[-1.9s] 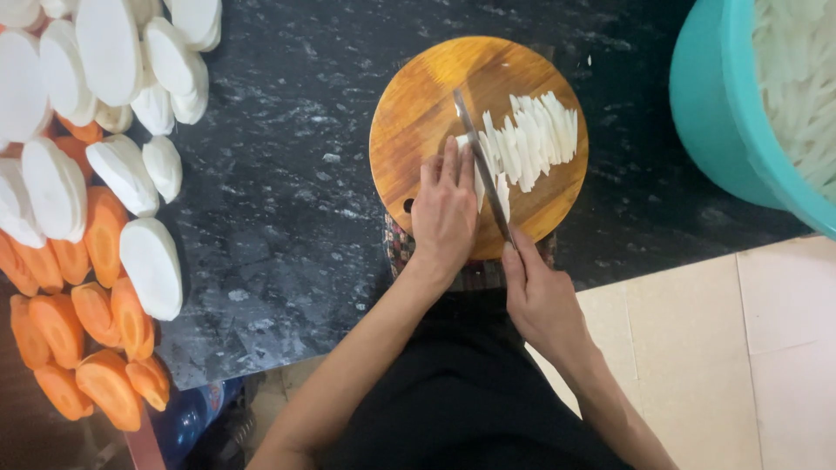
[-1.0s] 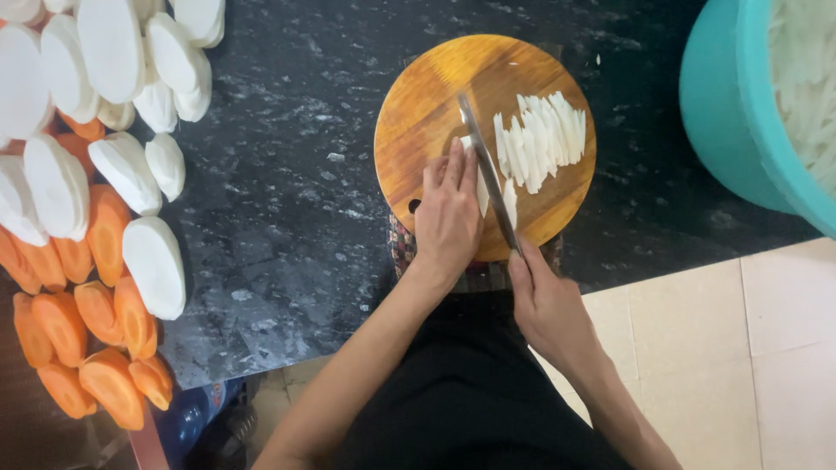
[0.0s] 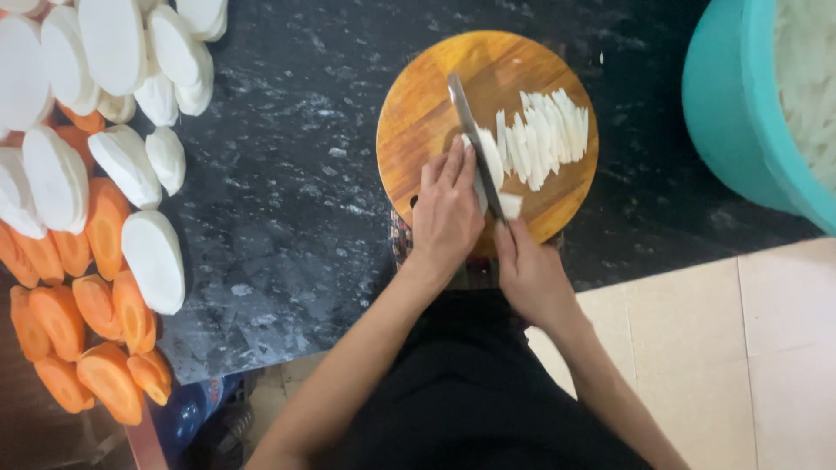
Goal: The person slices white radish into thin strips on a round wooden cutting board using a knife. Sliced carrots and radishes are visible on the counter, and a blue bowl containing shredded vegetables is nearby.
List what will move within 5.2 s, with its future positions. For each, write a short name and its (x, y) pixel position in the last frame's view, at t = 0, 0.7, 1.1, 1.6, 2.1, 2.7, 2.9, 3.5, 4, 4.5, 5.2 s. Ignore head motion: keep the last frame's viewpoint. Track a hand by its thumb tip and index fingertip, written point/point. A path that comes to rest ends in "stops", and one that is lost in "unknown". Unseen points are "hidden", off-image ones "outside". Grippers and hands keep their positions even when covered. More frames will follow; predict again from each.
kitchen knife: (481, 159) (489, 184) (499, 166) (488, 188) (506, 163) (486, 194) (476, 172) (477, 186) (478, 170) (473, 185) (474, 170)
stack of white radish slices: (475, 178) (475, 178) (473, 178) (473, 182) (470, 186) (472, 185) (467, 183) (468, 188) (465, 191) (464, 193) (464, 182)
left hand: (467, 188)/(468, 147) (467, 191)/(466, 148) (462, 192)/(463, 153) (464, 195)/(465, 152) (459, 190)/(461, 160) (464, 199)/(466, 160) (462, 202)/(462, 161) (458, 202)/(461, 165) (460, 194)/(462, 163) (457, 190)/(459, 174) (458, 184)/(454, 169)
right hand: (496, 234)/(496, 221) (507, 258)/(505, 247) (510, 240)/(506, 229) (502, 261)/(499, 235) (517, 244)/(514, 221) (506, 268)/(500, 245) (494, 244)/(487, 225) (500, 263)/(494, 238) (501, 233)/(497, 215) (494, 261)/(487, 233) (488, 239)/(484, 217)

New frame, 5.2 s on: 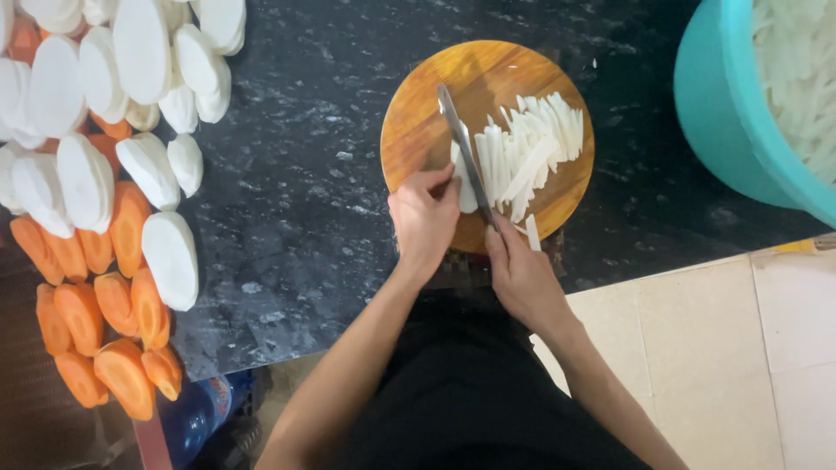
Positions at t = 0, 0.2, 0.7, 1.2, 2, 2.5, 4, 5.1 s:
kitchen knife: (472, 166) (496, 157) (473, 181) (472, 176) (470, 183) (467, 175) (464, 183) (497, 159)
left hand: (457, 181)/(453, 167) (458, 179)/(452, 165) (458, 178)/(453, 165) (457, 183)/(451, 177) (456, 182)/(452, 177) (457, 192)/(453, 186) (455, 193)/(452, 188) (453, 177)/(450, 170)
right hand: (486, 230)/(483, 212) (507, 227)/(503, 209) (494, 252)/(490, 229) (493, 238)/(489, 219) (492, 254)/(487, 231) (485, 241)/(480, 223) (488, 258)/(484, 233) (512, 233)/(508, 212)

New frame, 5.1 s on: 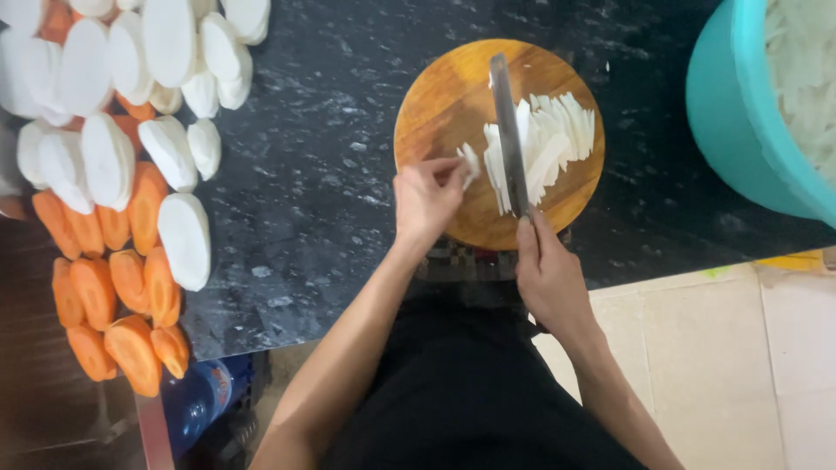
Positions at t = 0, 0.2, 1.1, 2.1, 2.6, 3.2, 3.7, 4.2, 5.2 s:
kitchen knife: (513, 150) (480, 176) (515, 166) (525, 155) (516, 158) (502, 170) (505, 169) (499, 173) (498, 163)
stack of white radish slices: hidden hidden outside outside (450, 120) (473, 161) (475, 158) stops
left hand: (468, 168)/(465, 162) (432, 148)/(435, 142) outside outside (458, 90)/(421, 99) (476, 189)/(450, 169) (480, 181)/(461, 151) (489, 190)/(478, 154) (483, 190)/(483, 154)
right hand: (525, 222)/(521, 204) (507, 248)/(499, 239) (538, 225)/(532, 224) (549, 216)/(540, 199) (535, 229)/(528, 214) (512, 233)/(513, 221) (507, 233)/(510, 213) (493, 231)/(501, 208) (516, 231)/(514, 210)

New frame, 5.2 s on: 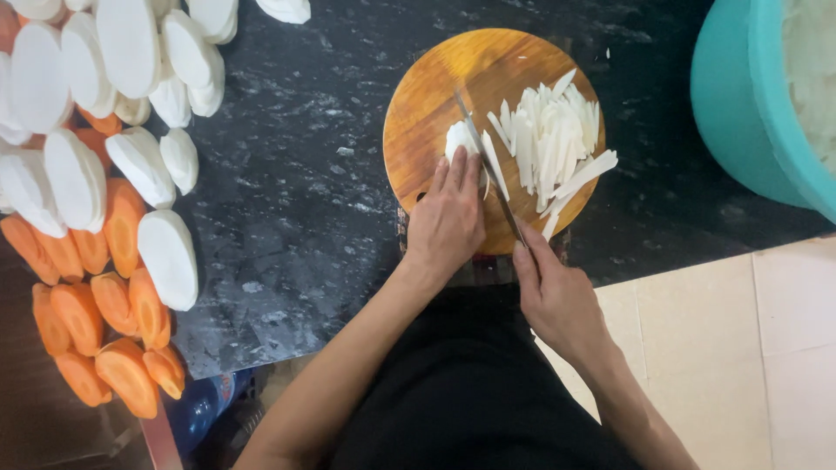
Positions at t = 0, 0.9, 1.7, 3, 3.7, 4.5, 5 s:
kitchen knife: (491, 174) (492, 175) (491, 177) (484, 168) (473, 168) (487, 192) (481, 178)
left hand: (475, 197)/(474, 159) (462, 210)/(470, 156) (468, 202)/(470, 162) (465, 206)/(471, 168) (465, 206)/(469, 167) (460, 212)/(469, 171) (460, 209)/(467, 176)
right hand: (512, 248)/(510, 221) (514, 248)/(509, 223) (519, 249)/(511, 225) (512, 244)/(505, 220) (504, 234)/(496, 215) (510, 256)/(503, 237) (511, 251)/(503, 226)

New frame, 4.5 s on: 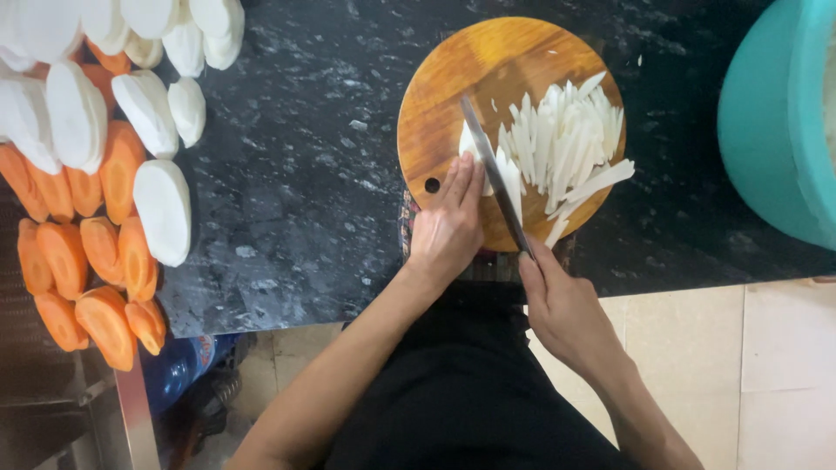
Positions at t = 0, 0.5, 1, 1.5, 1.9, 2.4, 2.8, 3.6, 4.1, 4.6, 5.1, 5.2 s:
kitchen knife: (498, 183) (494, 167) (496, 173) (488, 175) (491, 168) (488, 179) (481, 160) (484, 177) (480, 163) (481, 177) stops
stack of white radish slices: (474, 157) (475, 157) (475, 158) (472, 162) (473, 163) (470, 164) (472, 164) (469, 165) (468, 165) (467, 167) (469, 174) (469, 174)
left hand: (466, 202)/(481, 162) (466, 199)/(479, 166) (464, 204)/(479, 167) (469, 200)/(480, 167) (467, 201)/(478, 169) (465, 200)/(479, 168) (470, 194)/(479, 169) (471, 193)/(475, 178) (469, 195)/(475, 176) (468, 195)/(475, 179) (465, 197)/(470, 180) (464, 197)/(468, 181)
right hand: (512, 251)/(507, 232) (515, 246)/(509, 220) (519, 254)/(510, 228) (507, 247)/(500, 224) (510, 251)/(505, 225) (509, 257)/(505, 231) (505, 234)/(497, 213) (503, 257)/(499, 228) (501, 240)/(494, 215) (502, 256)/(499, 228) stops

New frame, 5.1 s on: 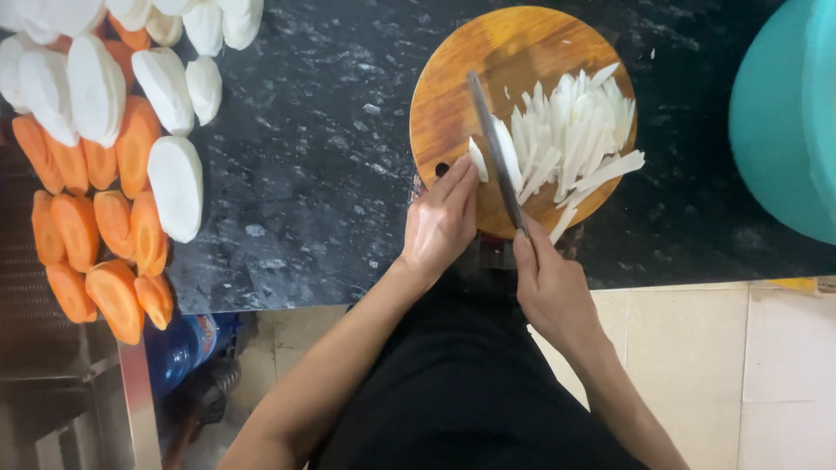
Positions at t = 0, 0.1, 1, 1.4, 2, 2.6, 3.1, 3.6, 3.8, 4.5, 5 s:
kitchen knife: (498, 159) (496, 160) (491, 167) (483, 169) (503, 171) (511, 167) (504, 170) (521, 173) (523, 169) (511, 167) (511, 167)
small stack of white radish slices: hidden hidden hidden hidden outside outside outside (406, 62) (407, 60) (466, 128) (463, 131)
left hand: (474, 182)/(479, 165) (473, 183)/(477, 167) (468, 190)/(479, 171) (476, 185)/(481, 167) (371, 94)/(374, 105) outside (371, 41)/outside (394, 83)/(378, 60) (411, 79)/(379, 46) (469, 149)/(449, 120) (445, 138)/(433, 135)
right hand: (513, 235)/(509, 213) (511, 237)/(507, 213) (507, 242)/(503, 215) (504, 239)/(498, 218) (526, 245)/(519, 232) (533, 238)/(524, 225) (524, 244)/(516, 228) (542, 241)/(529, 229) (543, 243)/(528, 232) (518, 239)/(510, 230) (521, 236)/(512, 229)

